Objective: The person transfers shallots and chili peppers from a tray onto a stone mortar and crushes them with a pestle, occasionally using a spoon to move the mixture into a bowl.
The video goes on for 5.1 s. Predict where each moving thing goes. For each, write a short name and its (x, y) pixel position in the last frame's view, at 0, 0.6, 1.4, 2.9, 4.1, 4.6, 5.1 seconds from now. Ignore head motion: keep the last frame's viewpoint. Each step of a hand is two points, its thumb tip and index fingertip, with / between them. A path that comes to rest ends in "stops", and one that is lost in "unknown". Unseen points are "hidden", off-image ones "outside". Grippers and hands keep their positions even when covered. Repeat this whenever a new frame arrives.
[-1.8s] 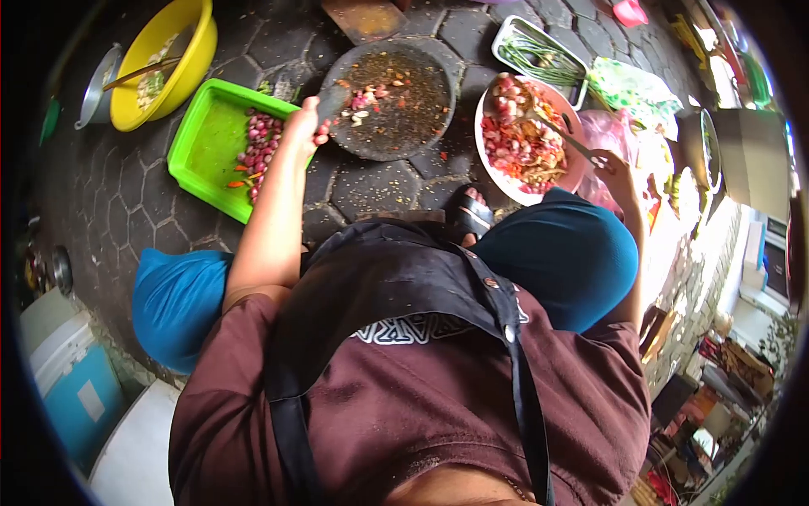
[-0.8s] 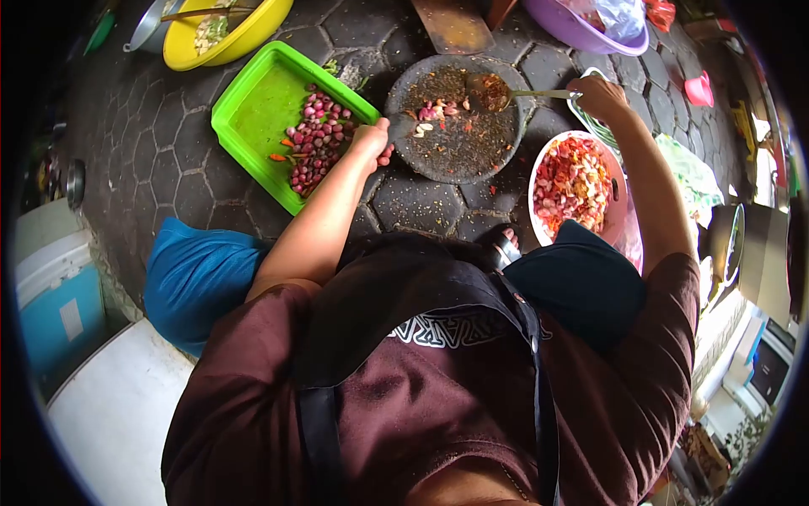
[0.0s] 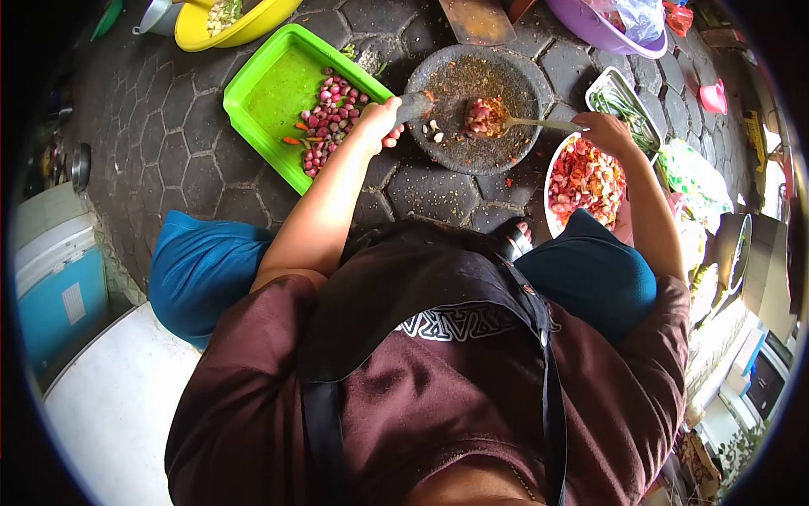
dark stone pestle: (411, 109) (419, 125) (440, 119) (415, 140) (491, 128) (468, 98) (456, 110)
long metal spoon: (516, 121) (480, 136) (602, 161) (616, 184) stops
crushed shallot and chili mixture: (482, 118) (446, 127) (581, 131) hidden hidden hidden hidden
left hand: (401, 100)/(403, 119) (409, 115)/(411, 130) (432, 107)/(429, 123) (328, 133)/(315, 123) (474, 106)/(470, 103) (397, 62)/(398, 60) (332, 87)/(341, 96)
right hand: (588, 136)/(577, 121) (548, 157)/(540, 142) (630, 227)/(635, 213) (412, 169)/(428, 144) (499, 137)/(517, 133) (478, 112)/(497, 98) (469, 121)/(484, 102)

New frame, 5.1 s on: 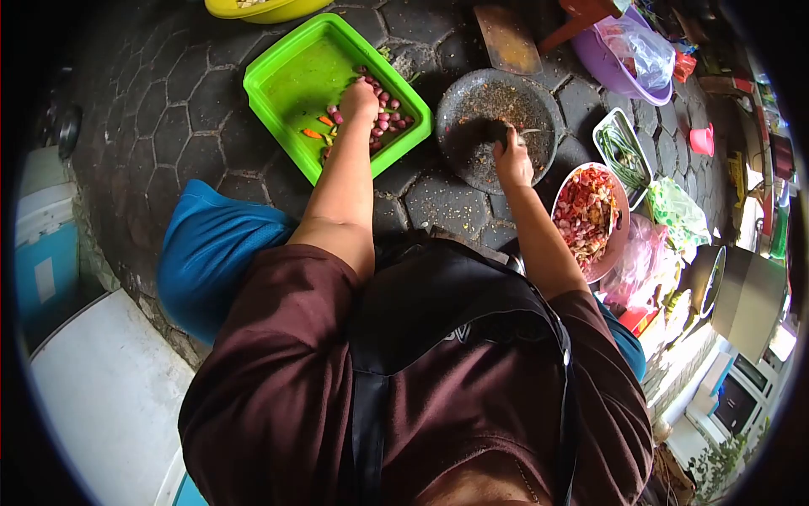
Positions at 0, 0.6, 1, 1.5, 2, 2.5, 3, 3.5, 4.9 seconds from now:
dark stone pestle: (499, 133) (550, 146) (526, 165) (526, 165) (526, 165) (512, 169) (512, 136) (501, 133) (515, 137)
small purple shallot: hidden hidden hidden (395, 111) (428, 94) (486, 130) stops
left hand: (375, 86)/(381, 97) (405, 122)/(399, 105) (406, 117)/(403, 103) (404, 111)/(398, 100) (440, 91)/(434, 85) (484, 133)/(484, 129) (458, 107)/(467, 101) (378, 87)/(379, 82) (421, 85)/(413, 83)
right hand: (499, 144)/(513, 128) (553, 149)/(564, 148) (537, 173)/(552, 164) (574, 154)/(574, 152) (560, 134)/(564, 132) (500, 188)/(522, 171) (513, 142)/(530, 134) (507, 135)/(518, 128) (511, 145)/(524, 133)

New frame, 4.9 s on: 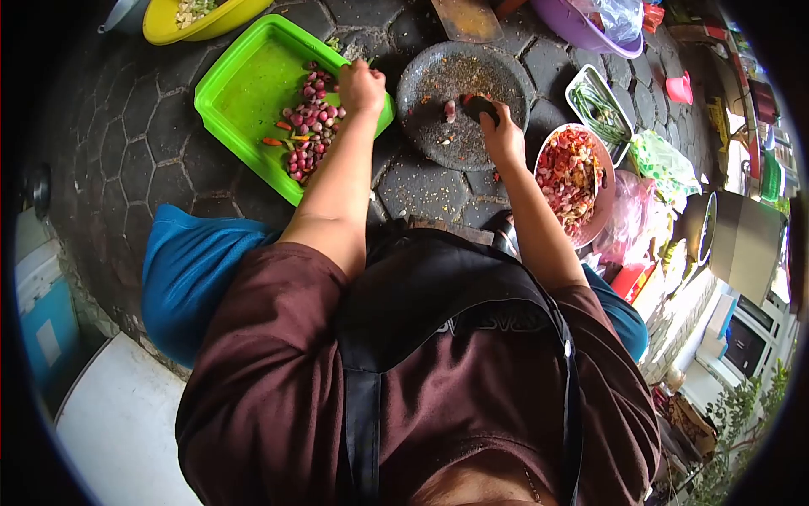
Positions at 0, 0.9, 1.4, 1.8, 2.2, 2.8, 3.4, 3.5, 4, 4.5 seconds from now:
dark stone pestle: (482, 111) (476, 103) (458, 108) (472, 104) (466, 118) (487, 126) (490, 116) (494, 114) (497, 101) (496, 104)
handful of purple shallots: hidden hidden hidden hidden hidden hidden (349, 105) (343, 108) (435, 90) (434, 87)
left hand: (375, 71)/(366, 71) (412, 87)/(410, 84) (368, 183)/(368, 183) (377, 200)/(377, 191) (378, 190)/(379, 186) (389, 104)/(391, 89) (355, 107)/(354, 102) (355, 112)/(350, 107) (444, 102)/(445, 92) (443, 93)/(437, 84)
right hand: (479, 118)/(492, 104) (477, 110)/(489, 93) (460, 107)/(472, 92) (471, 104)/(483, 96) (473, 114)/(481, 101) (489, 121)/(499, 114) (492, 117)/(501, 108) (494, 117)/(505, 108) (491, 104)/(502, 94) (491, 112)/(502, 99)

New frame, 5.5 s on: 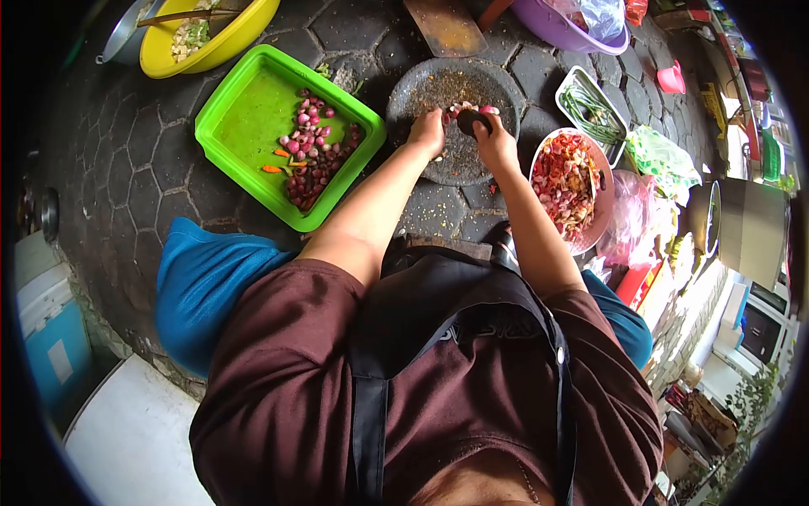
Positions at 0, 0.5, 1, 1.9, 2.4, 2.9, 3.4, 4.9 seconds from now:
dark stone pestle: (473, 123) (452, 129) (461, 127) (455, 153) (458, 145) (469, 146) (482, 142) (479, 137)
orange-red chili pepper: (272, 168) (272, 168) (272, 168) (272, 168) (274, 168) (289, 112) (458, 133) (468, 123)
small orange chili pepper: (281, 153) (281, 153) (281, 153) (281, 153) (284, 152) (283, 108) (442, 123) (432, 119)
left hand: (442, 120)/(440, 121) (399, 94)/(399, 85) (373, 90)/(372, 84) (239, 73)/(251, 61) (271, 172)/(282, 147) (281, 117)/(286, 111) (446, 128)/(455, 123) (431, 123)/(429, 119)
right hand: (477, 125)/(487, 113) (452, 135)/(463, 120) (462, 131)/(475, 120) (460, 161)/(469, 142) (461, 153)/(472, 136) (473, 153)/(485, 140) (487, 146)/(496, 137) (480, 141)/(493, 134)

